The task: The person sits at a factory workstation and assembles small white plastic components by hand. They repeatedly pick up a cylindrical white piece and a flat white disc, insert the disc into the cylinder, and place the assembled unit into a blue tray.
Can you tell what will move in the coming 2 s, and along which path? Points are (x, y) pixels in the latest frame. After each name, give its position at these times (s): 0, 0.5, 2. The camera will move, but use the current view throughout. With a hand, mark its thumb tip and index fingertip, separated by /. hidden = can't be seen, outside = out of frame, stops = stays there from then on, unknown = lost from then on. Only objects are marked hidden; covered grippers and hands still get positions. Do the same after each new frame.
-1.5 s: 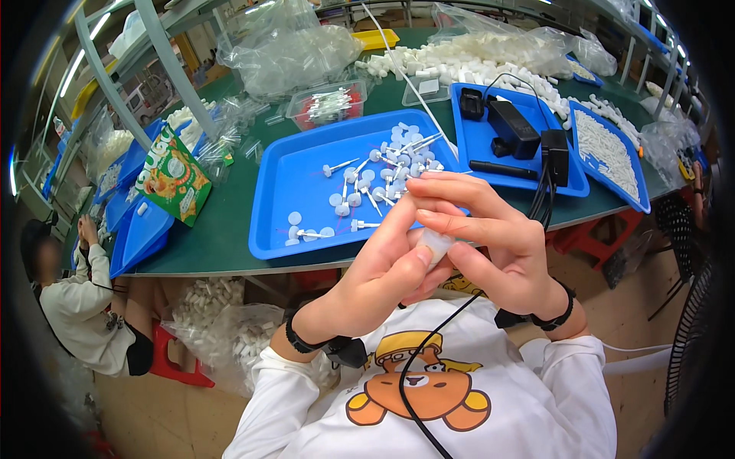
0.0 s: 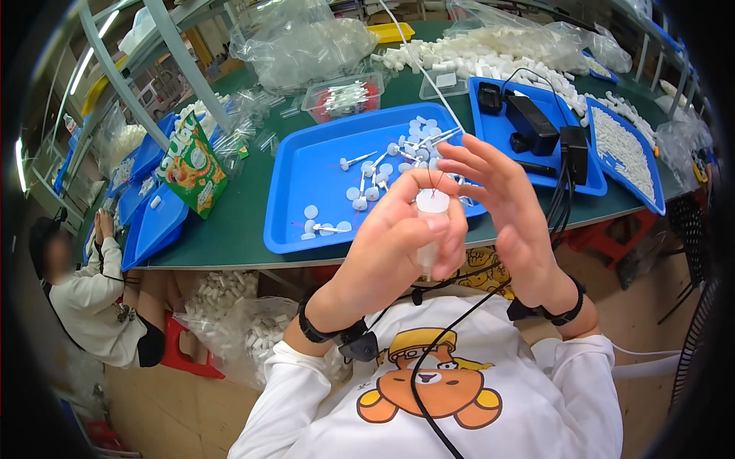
white plastic cylinder with disc and wires: (431, 227) (451, 223) (450, 263)
left hand: (441, 213)/(454, 185) (468, 222)/(454, 174) (463, 289)/(459, 275)
right hand: (493, 241)/(469, 137) (475, 251)/(474, 187) (445, 265)/(440, 286)

